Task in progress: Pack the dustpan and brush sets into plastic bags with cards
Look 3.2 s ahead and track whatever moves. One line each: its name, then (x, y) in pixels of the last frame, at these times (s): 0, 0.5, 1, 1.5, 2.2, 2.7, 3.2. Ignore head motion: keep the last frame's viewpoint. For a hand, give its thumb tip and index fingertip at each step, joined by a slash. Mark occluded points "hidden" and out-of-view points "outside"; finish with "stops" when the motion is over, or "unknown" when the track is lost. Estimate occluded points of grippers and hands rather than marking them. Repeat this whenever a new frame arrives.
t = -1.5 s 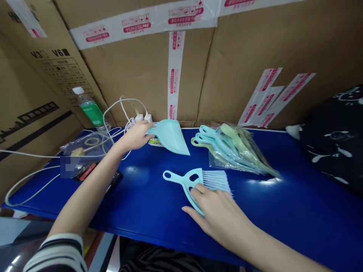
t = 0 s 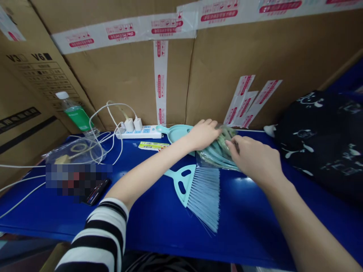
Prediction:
light blue hand brush: (193, 189) (193, 189) (182, 190) (180, 185) stops
bagged green dustpan and brush set: (226, 141) (173, 157) (144, 184) (141, 201) (138, 202) (139, 201) (139, 199)
pile of bagged dustpan sets: (218, 155) (218, 155) (218, 155) (212, 149) (218, 150) (221, 150) (218, 150)
left hand: (215, 134)/(216, 132) (149, 160)/(154, 145) (112, 192)/(122, 175) (100, 203)/(115, 186) (97, 203)/(119, 195) (99, 198)/(123, 193) (150, 210)/(163, 205)
right hand: (225, 141)/(229, 149) (190, 165)/(189, 159) (184, 179)/(180, 180) (198, 161)/(186, 157) (199, 156)/(194, 156) (194, 156)/(191, 152) (167, 196)/(165, 197)

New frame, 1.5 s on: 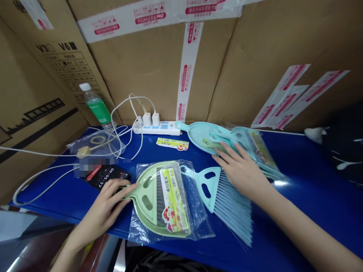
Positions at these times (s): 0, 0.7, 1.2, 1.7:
pile of bagged dustpan sets: (248, 151) (258, 153) (267, 154) (263, 154)
left hand: (123, 198)/(138, 182) (119, 198)/(141, 191) (123, 193)/(146, 190) (175, 211)/(189, 208)
right hand: (226, 163)/(210, 157) (229, 157)/(220, 157) (224, 157)/(218, 152) (196, 200)/(190, 199)

